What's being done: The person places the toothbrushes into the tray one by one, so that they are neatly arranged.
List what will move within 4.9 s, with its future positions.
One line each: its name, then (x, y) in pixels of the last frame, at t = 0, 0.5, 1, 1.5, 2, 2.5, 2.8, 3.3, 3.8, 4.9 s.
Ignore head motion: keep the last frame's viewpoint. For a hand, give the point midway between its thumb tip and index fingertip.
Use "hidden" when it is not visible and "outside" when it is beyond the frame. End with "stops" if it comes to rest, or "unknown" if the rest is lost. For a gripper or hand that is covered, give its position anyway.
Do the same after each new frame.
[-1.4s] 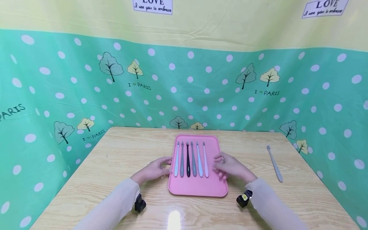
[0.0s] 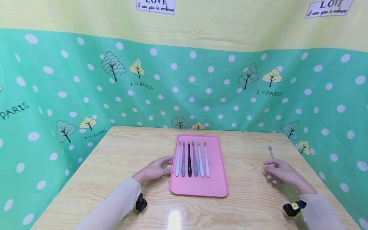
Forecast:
gray toothbrush: (276, 164) (276, 164) (276, 165) (277, 165) (276, 165) (275, 165) (275, 165) (276, 165) (275, 164) (248, 158)
right hand: (264, 167) (279, 171) (280, 172) (280, 172) (279, 173) (277, 176) (277, 176) (277, 177) (276, 175) (249, 170)

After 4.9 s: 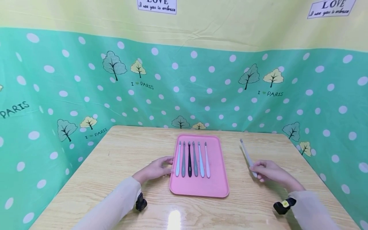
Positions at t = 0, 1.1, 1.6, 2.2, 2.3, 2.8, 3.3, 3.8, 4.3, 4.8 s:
gray toothbrush: (248, 158) (225, 157) (218, 158) (215, 159) stops
right hand: (250, 170) (226, 167) (218, 167) (215, 170) stops

